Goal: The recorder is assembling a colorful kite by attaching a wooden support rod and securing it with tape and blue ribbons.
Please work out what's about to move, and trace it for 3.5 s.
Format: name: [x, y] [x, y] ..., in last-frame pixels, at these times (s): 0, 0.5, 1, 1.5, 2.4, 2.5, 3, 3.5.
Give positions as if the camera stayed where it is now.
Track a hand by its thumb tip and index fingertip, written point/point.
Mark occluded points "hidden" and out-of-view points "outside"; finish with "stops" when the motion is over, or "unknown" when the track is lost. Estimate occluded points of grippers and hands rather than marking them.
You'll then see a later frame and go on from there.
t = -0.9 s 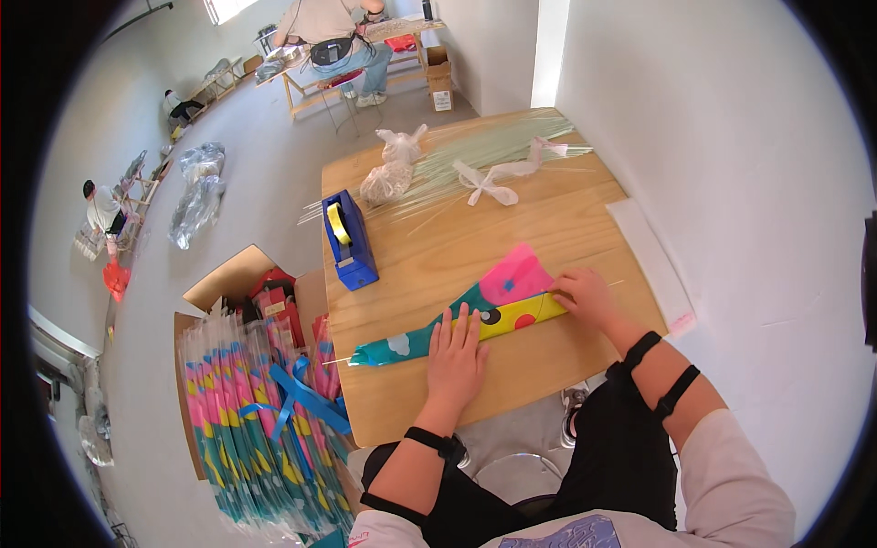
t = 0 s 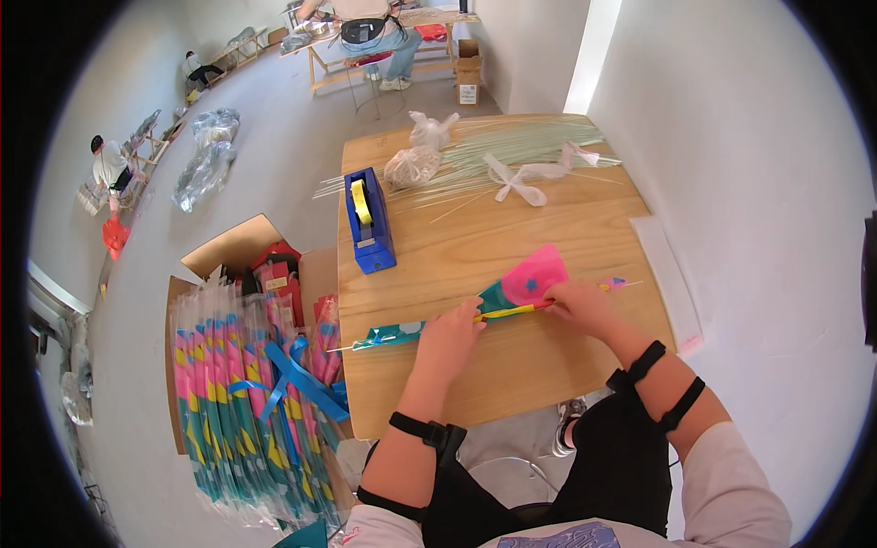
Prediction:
left hand: [482, 323]/[478, 306] [474, 293]/[467, 285] [505, 314]/[493, 276] [493, 323]/[495, 297] [503, 328]/[509, 294] stops
right hand: [550, 309]/[550, 299] [541, 282]/[544, 277] [536, 294]/[535, 266] [542, 314]/[536, 277] [533, 293]/[529, 285] [529, 285]/[529, 275] [535, 312]/[527, 272] [534, 306]/[529, 270]

